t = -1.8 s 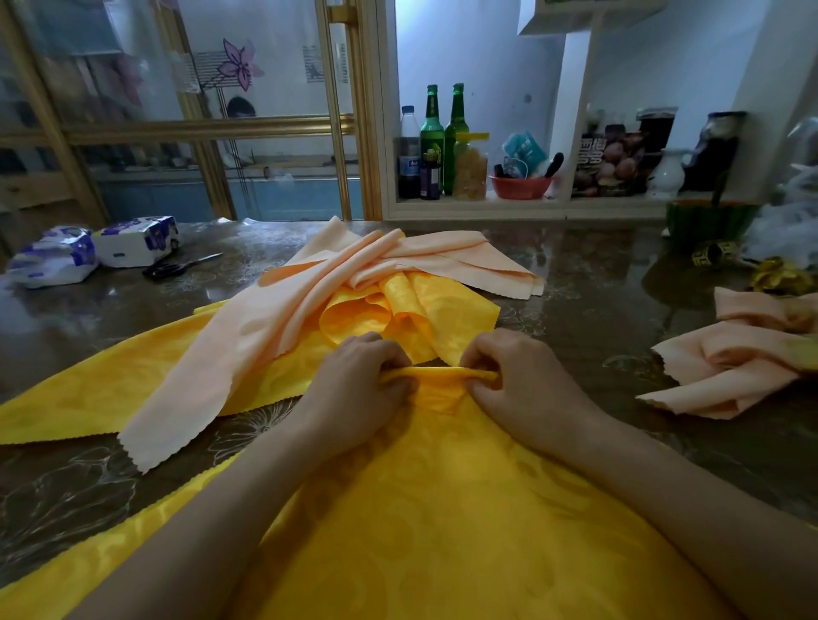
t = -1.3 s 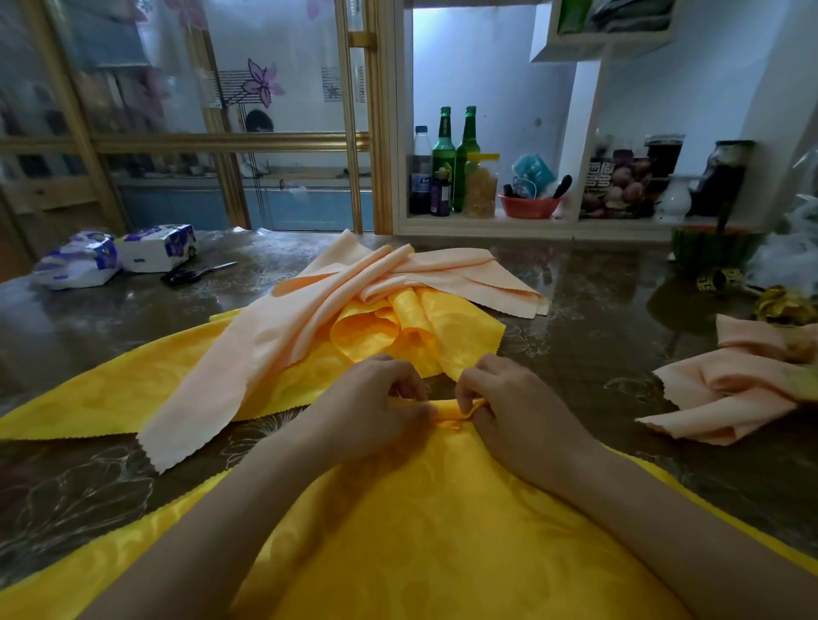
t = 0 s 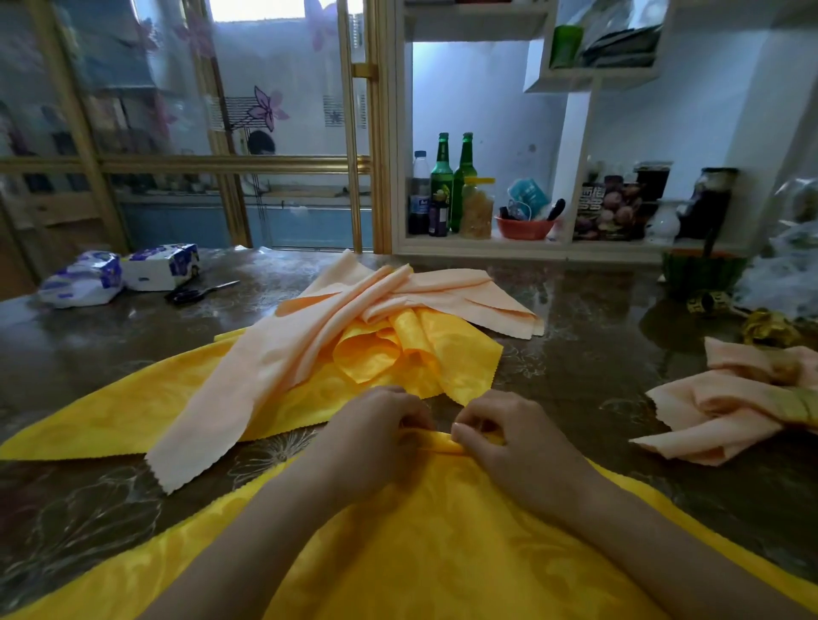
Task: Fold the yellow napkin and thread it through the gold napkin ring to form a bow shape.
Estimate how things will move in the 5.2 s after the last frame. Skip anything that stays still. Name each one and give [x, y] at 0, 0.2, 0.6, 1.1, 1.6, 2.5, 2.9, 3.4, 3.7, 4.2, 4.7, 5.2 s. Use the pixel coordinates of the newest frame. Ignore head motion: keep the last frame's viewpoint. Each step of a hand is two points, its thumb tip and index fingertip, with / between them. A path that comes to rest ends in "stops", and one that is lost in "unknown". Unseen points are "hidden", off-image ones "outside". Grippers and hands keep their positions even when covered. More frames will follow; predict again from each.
yellow napkin: [441, 537] [437, 539] [444, 562] [442, 608] [450, 591] [453, 613] [455, 607] [464, 552] [461, 562] [439, 566] [455, 586] [475, 578]
left hand: [420, 435]/[442, 423] [434, 426]/[440, 426] [434, 439]/[442, 426] [446, 454]/[430, 453] [436, 466]/[439, 448] [448, 503]/[441, 474] [434, 481]/[428, 459] [436, 431]/[448, 416] [436, 457]/[451, 440] [437, 471]/[441, 451] [450, 505]/[446, 478] [478, 500]/[463, 489]
right hand: [444, 424]/[442, 437] [443, 437]/[445, 437] [448, 444]/[442, 440] [460, 458]/[451, 452] [462, 449]/[455, 442] [455, 484]/[458, 490] [468, 501]/[454, 475] [486, 448]/[474, 437] [475, 450]/[471, 450] [487, 471]/[483, 464] [479, 500]/[472, 496] [501, 503]/[487, 500]

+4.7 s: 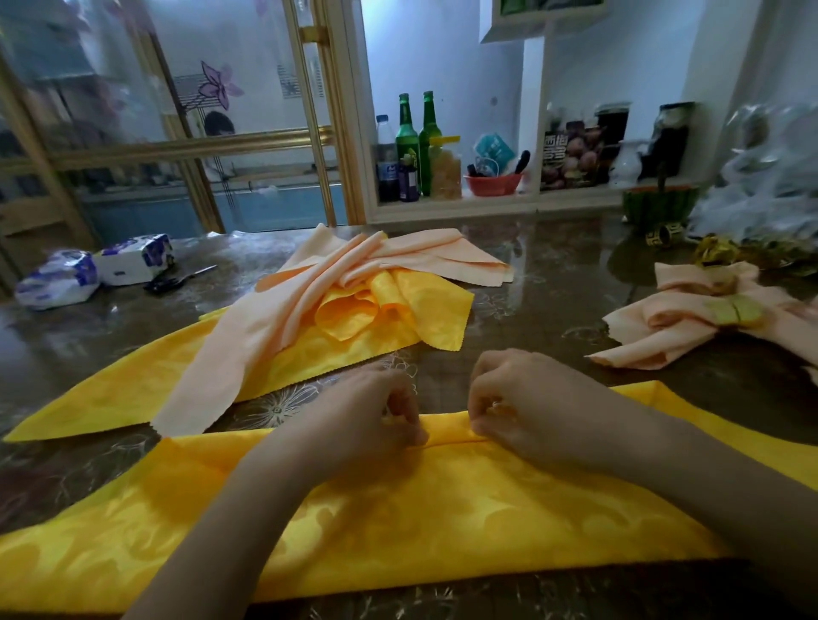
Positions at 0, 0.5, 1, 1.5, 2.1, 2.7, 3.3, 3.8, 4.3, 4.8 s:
yellow napkin: [441, 488] [456, 478] [455, 470] [450, 452] [455, 465] [458, 466] [465, 483] [505, 483] [571, 491] [495, 514]
left hand: [432, 426]/[427, 406] [454, 417]/[441, 412] [437, 436]/[446, 418] [449, 415]/[440, 413] [460, 428]/[445, 428] [443, 450]/[448, 435] [456, 484]/[455, 463] [451, 475]/[457, 437] [524, 477]/[482, 476] [502, 488]/[473, 485]
right hand: [454, 417]/[449, 417] [474, 417]/[461, 415] [475, 441]/[468, 429] [462, 423]/[456, 425] [465, 455]/[470, 440] [473, 457]/[466, 444] [450, 460]/[445, 457] [567, 494]/[591, 477] [639, 510]/[715, 503] outside

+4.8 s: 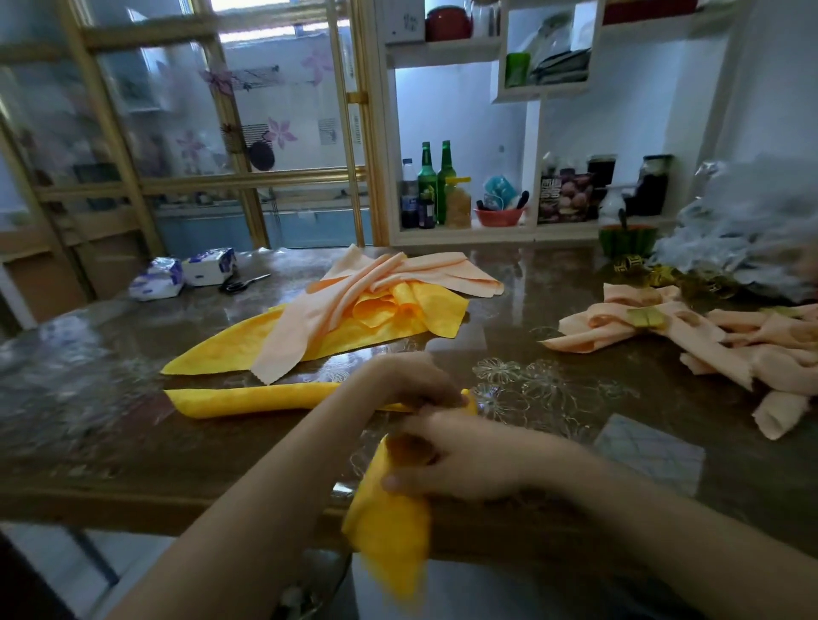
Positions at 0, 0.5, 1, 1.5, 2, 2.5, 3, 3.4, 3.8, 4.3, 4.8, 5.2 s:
yellow napkin: [454, 407] [425, 416] [411, 413] [409, 427] [431, 435] [440, 424] [439, 366] [481, 339] [493, 342] [484, 324] [481, 333] [481, 336]
gold napkin ring: hidden hidden hidden hidden hidden hidden hidden hidden [647, 274] [625, 265] [542, 321] [550, 340]
left hand: [462, 403]/[447, 406] [408, 382]/[423, 383] [362, 399]/[346, 395] [370, 371]/[372, 375] [424, 400]/[391, 369] [420, 370]/[388, 361] [416, 376]/[413, 356] [466, 332]/[465, 321] [510, 340]/[475, 320] [535, 332]/[540, 335] [545, 352]/[541, 357] [530, 366]/[537, 349]
right hand: [382, 468]/[387, 453] [430, 419]/[423, 400] [424, 415]/[406, 391] [425, 417]/[409, 392] [432, 409]/[430, 380] [438, 440]/[448, 425] [451, 363]/[455, 354] [488, 341]/[484, 333] [649, 273]/[643, 266] [623, 270]/[623, 275] [545, 315]/[528, 312] [538, 351]/[523, 318]

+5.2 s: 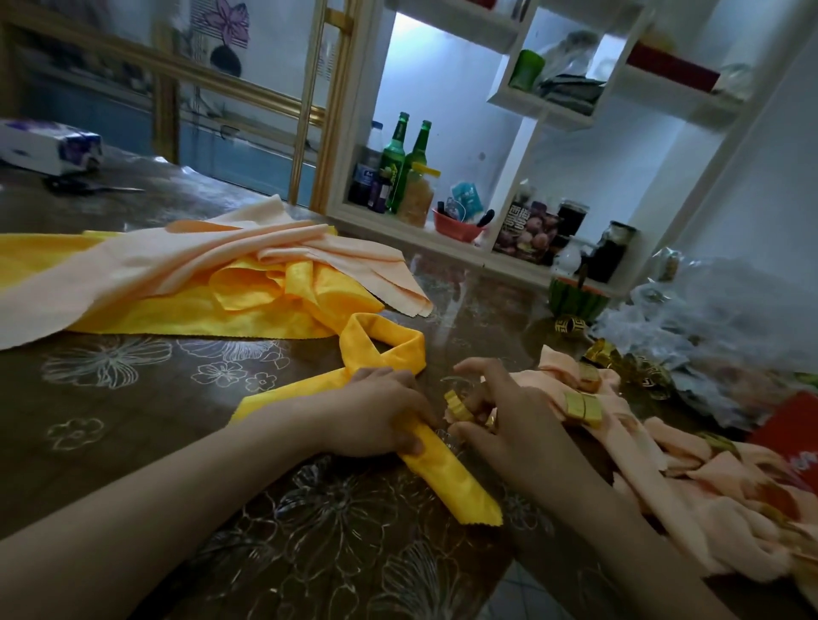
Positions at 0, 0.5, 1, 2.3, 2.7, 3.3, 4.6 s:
yellow napkin: [377, 371] [377, 362] [383, 362] [412, 377] [413, 375] [401, 381] [402, 398]
gold napkin ring: [465, 412] [446, 419] [449, 410] [408, 373] [415, 371] [410, 383] [414, 386]
left hand: [427, 438]/[446, 412] [437, 398]/[438, 393] [444, 402]/[468, 360] [420, 393]/[433, 346] [422, 390]/[438, 347] [401, 394]/[423, 367] [404, 382]/[417, 377]
right hand: [444, 422]/[440, 368] [443, 411]/[443, 368] [441, 406]/[440, 357] [463, 403]/[446, 375] [439, 394]/[420, 392] [402, 380]/[396, 395] [414, 375]/[405, 393]

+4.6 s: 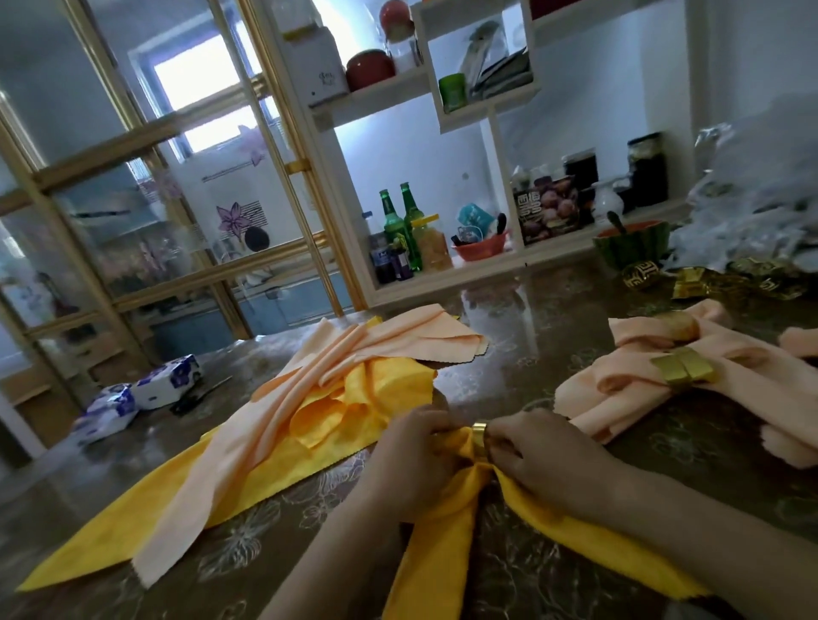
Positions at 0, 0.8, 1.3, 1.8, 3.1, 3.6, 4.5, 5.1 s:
yellow napkin: [476, 460] [436, 467] [447, 434] [458, 416] [437, 447] [431, 438] [450, 458] [435, 425]
gold napkin ring: [481, 442] [430, 453] [432, 426] [458, 399] [432, 428] [428, 423] [445, 442] [430, 406]
left hand: [470, 443]/[480, 431] [474, 477]/[455, 429] [475, 450]/[453, 374] [436, 380]/[473, 407] [455, 419]/[452, 414] [456, 438]/[453, 405] [458, 420]/[464, 410] [442, 422]/[437, 399]
right hand: [472, 433]/[475, 453] [469, 433]/[460, 438] [469, 393]/[470, 402] [491, 378]/[486, 401] [477, 411]/[459, 395] [464, 412]/[464, 402] [469, 408]/[455, 409] [468, 411]/[466, 429]

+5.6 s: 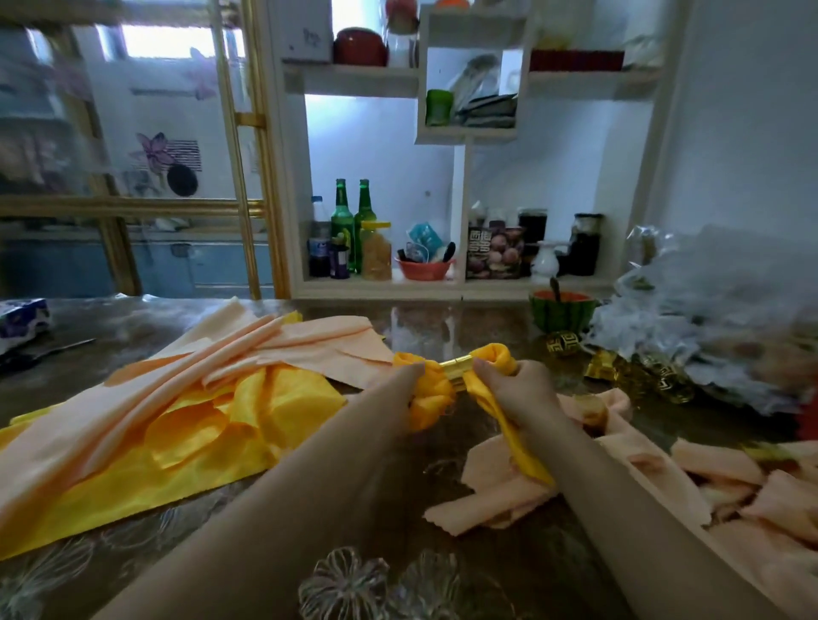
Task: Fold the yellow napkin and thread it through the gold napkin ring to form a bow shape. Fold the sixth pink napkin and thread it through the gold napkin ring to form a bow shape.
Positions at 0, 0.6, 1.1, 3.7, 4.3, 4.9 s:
yellow napkin: [458, 381] [472, 398] stops
gold napkin ring: [456, 368] [475, 380] [473, 389] stops
pink napkin: [109, 409] [109, 409] [103, 424] [39, 618] outside outside
left hand: [436, 375]/[446, 393] [387, 451]/[382, 445] [115, 458]/[125, 417] outside unknown
right hand: [470, 355]/[484, 376] [512, 423]/[508, 400] [151, 525]/[175, 474] [121, 619]/outside outside outside/[419, 561]

